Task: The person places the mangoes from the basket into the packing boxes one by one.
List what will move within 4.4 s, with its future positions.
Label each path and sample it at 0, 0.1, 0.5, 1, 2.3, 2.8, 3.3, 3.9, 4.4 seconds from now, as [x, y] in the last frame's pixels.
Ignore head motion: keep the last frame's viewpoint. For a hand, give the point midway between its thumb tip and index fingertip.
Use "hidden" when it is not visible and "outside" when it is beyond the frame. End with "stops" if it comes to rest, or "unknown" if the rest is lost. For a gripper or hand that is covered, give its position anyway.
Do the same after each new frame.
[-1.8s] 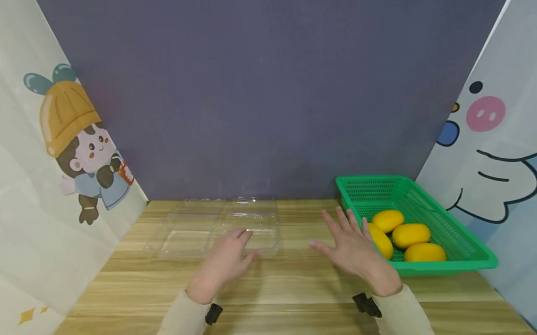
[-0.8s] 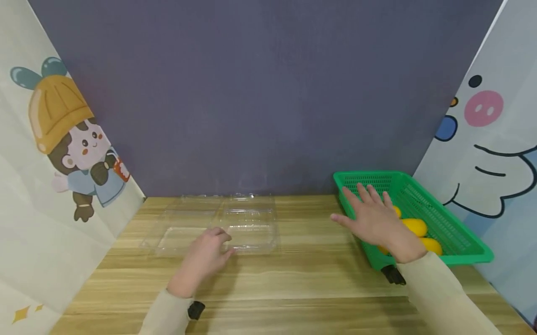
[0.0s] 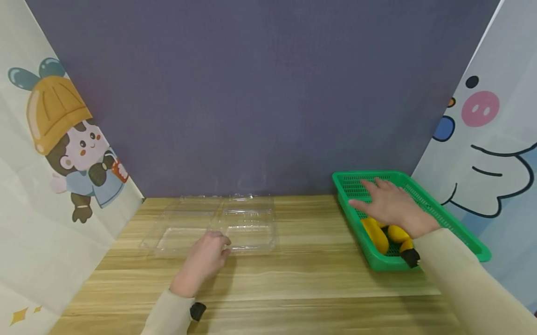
clear plastic clamshell box: [248, 225] [249, 225] [247, 225] [250, 225] [260, 227] [261, 227] [262, 227] [265, 228] [276, 217]
yellow mango: [375, 235] [375, 235] [375, 235] [375, 235] [377, 238] hidden hidden [385, 222] [380, 197]
left hand: [230, 252] [230, 252] [230, 252] [232, 252] [242, 256] [243, 256] [244, 256] [248, 256] [261, 246]
right hand: [360, 191] [363, 192] [370, 197] [368, 210] [371, 228] unknown

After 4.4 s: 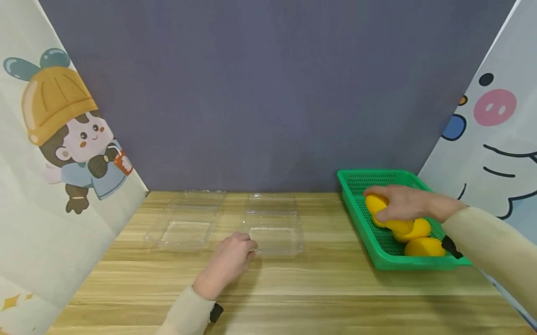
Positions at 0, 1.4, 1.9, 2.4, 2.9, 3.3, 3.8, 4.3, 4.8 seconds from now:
clear plastic clamshell box: [274, 225] [284, 226] stops
yellow mango: [388, 215] [340, 213] [328, 217] [318, 220] [310, 225] [306, 229] [301, 234] [298, 237] [297, 239]
left hand: [256, 254] [270, 259] [271, 260] stops
right hand: [374, 207] [327, 207] [316, 211] [305, 214] [297, 219] [292, 225] [288, 230] [287, 235] [288, 239]

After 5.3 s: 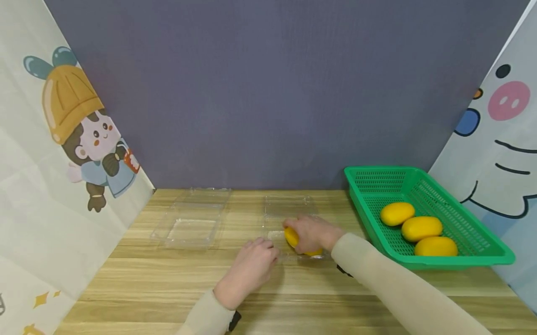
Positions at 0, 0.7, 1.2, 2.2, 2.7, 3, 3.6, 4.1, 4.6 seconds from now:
right hand: [293, 240] [294, 239] [294, 239] [284, 221] [291, 206] unknown

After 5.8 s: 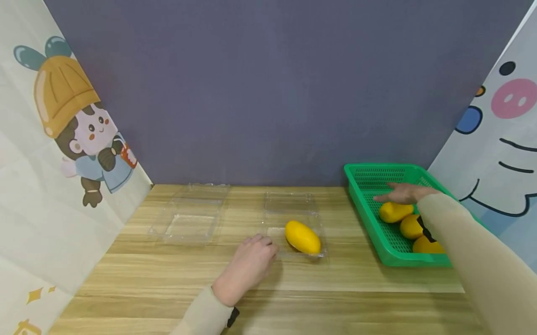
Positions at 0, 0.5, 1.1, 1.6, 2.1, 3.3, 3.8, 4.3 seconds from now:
yellow mango: [396, 210] [393, 212] [390, 213] [386, 214] [385, 208] [386, 193] [379, 190] [360, 191]

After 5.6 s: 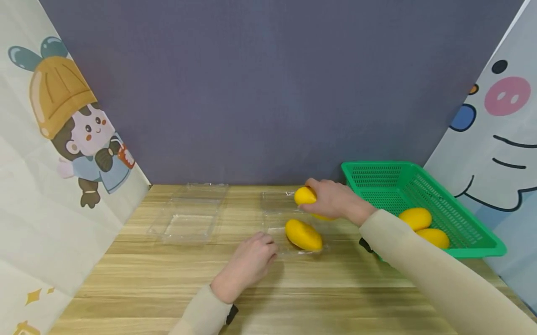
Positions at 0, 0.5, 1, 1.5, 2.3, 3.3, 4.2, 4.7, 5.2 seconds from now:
yellow mango: [315, 204] [302, 210] [296, 213] [293, 215] [287, 225] [286, 236] stops
left hand: [279, 256] [278, 256] [272, 245] stops
right hand: [306, 199] [294, 206] [289, 210] [285, 213] [278, 223] [282, 239] [286, 236] [290, 244] [290, 246]

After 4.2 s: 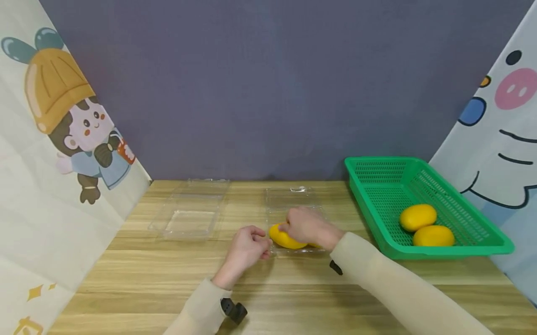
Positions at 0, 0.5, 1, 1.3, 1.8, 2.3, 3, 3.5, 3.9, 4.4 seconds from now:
right hand: [288, 234] [292, 242] [292, 243] [290, 242] [287, 240] [286, 234] [301, 203] [317, 197] [325, 205] [327, 210]

